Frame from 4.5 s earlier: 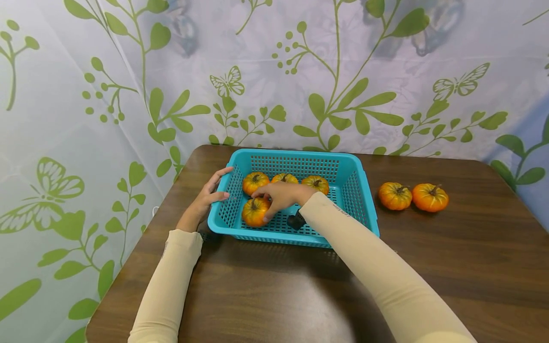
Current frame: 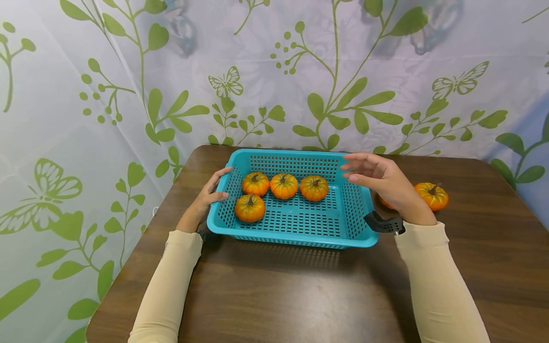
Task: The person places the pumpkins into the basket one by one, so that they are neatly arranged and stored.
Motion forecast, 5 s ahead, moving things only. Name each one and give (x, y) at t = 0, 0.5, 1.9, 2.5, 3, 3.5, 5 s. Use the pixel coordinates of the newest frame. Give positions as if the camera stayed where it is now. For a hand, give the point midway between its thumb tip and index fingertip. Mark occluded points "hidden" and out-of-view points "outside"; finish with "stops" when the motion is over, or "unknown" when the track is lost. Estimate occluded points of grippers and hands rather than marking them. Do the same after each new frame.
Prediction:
small orange pumpkin: (432, 196) (432, 196) (432, 196) (432, 196) (432, 196) (431, 196) (440, 185)
right hand: (351, 168) (373, 170) (453, 170) (455, 182) (446, 188) (441, 192) (450, 181)

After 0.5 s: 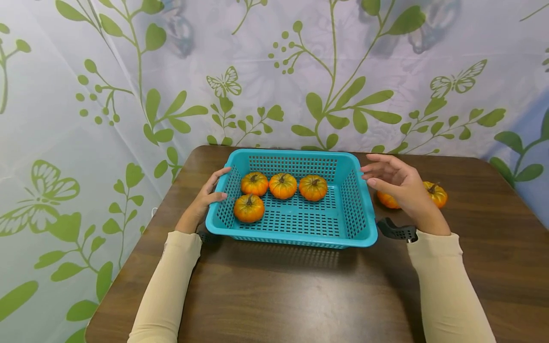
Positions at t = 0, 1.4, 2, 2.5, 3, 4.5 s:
small orange pumpkin: (434, 194) (434, 194) (434, 194) (434, 194) (430, 195) (439, 184)
right hand: (372, 169) (451, 168) (454, 181) (445, 187) (440, 191) (449, 179)

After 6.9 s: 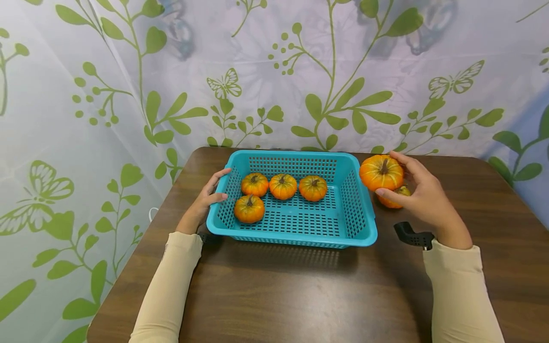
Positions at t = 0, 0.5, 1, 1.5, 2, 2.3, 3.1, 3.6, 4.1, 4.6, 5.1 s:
small orange pumpkin: (382, 173) (365, 180) (346, 189) (325, 193) (311, 203) (305, 204) (293, 208) (288, 214) (282, 213) stops
right hand: (390, 172) (372, 180) (352, 188) (331, 193) (317, 200) (310, 203) (299, 206) (293, 211) (287, 210) (285, 209) (288, 203)

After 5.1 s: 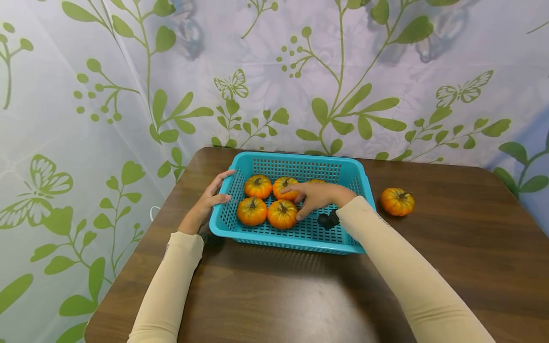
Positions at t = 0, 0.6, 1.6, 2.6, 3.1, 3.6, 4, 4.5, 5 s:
right hand: (292, 206) (298, 192) (321, 151) (367, 159) (395, 163) (413, 170) (419, 175) (420, 184) (417, 192)

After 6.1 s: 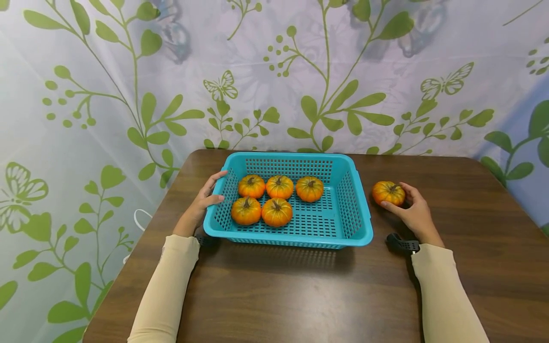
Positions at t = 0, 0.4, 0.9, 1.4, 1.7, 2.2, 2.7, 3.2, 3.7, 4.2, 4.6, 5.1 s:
small orange pumpkin: (389, 194) (389, 195) (390, 194) (393, 187) (392, 183) (390, 176) (382, 174) (370, 178) (359, 183) (346, 190) (339, 196) (328, 201)
right hand: (398, 192) (398, 192) (400, 191) (404, 185) (403, 181) (400, 174) (392, 173) (380, 177) (370, 183) (357, 190) (349, 197) (338, 201)

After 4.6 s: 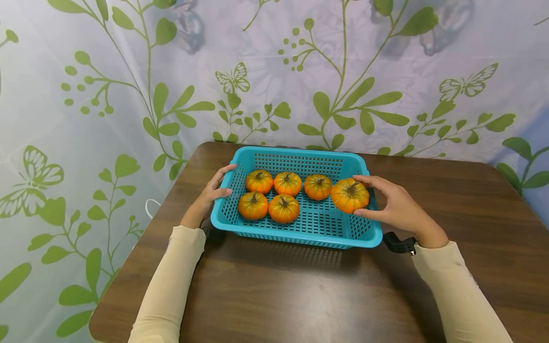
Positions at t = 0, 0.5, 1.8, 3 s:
small orange pumpkin: (350, 195) (339, 200) (323, 212) (318, 212)
right hand: (359, 197) (347, 200) (332, 210) (331, 208)

